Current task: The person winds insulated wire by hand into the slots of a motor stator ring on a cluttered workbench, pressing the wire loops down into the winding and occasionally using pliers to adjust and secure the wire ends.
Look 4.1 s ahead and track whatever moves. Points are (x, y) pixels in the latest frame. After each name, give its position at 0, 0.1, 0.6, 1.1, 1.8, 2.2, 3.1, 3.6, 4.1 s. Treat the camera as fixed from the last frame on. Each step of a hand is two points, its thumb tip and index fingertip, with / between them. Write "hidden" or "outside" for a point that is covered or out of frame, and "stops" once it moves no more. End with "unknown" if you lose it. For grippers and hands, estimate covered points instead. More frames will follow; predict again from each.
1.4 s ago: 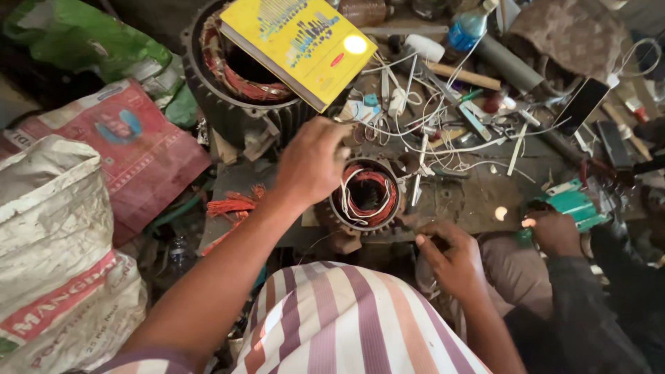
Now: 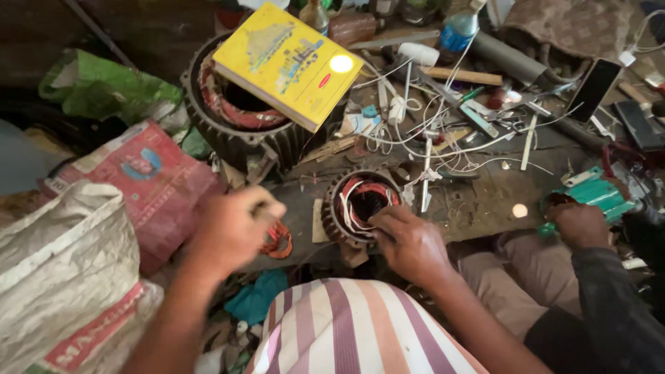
thin copper wire: (322, 216) (342, 213) (357, 233) (369, 222) (326, 245) (326, 242) (357, 240) (429, 181) (333, 242)
left hand: (279, 210)/(271, 209) (315, 211)/(308, 208) (331, 233)/(331, 230) (352, 202)/(333, 205) (367, 184)/(373, 175) (358, 183)/(371, 177) (334, 234)/(329, 218) (325, 239)/(319, 221) (311, 239)/(305, 221)
right hand: (377, 233)/(373, 222) (377, 234)/(374, 223) (395, 244)/(394, 230) (388, 243)/(388, 223) (389, 196)/(391, 184) (395, 193)/(389, 183) (422, 180)/(423, 184) (485, 153)/(484, 163) (553, 151)/(545, 169)

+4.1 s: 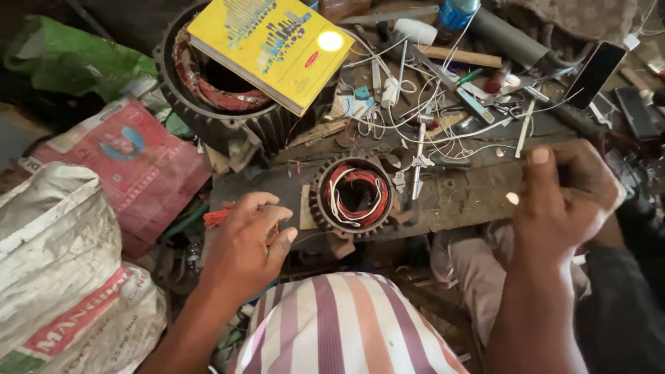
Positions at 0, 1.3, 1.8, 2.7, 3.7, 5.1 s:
thin copper wire: (315, 236) (340, 223) (356, 150) (373, 209) (369, 171) (372, 147)
left hand: (292, 232)/(286, 214) (316, 165)/(311, 161) (332, 240)/(324, 231) (355, 191)/(345, 194) (353, 169)/(349, 168) (367, 143)/(361, 145)
right hand: (544, 148)/(535, 166) (508, 123)/(504, 132) (429, 142)/(424, 132) (404, 220)/(408, 214) (391, 172)/(391, 152) (383, 144)/(384, 143)

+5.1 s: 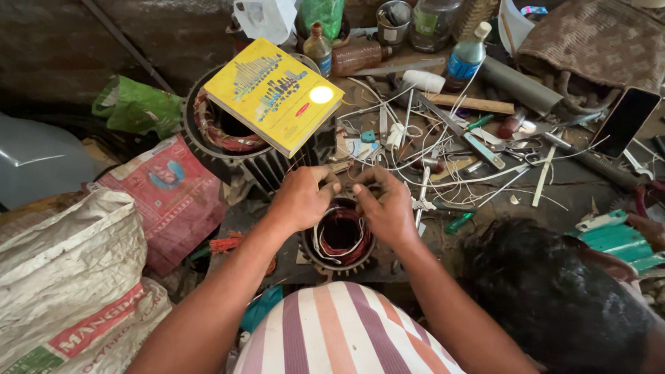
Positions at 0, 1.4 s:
right hand: (355, 188)/(357, 187) (342, 201)/(348, 198)

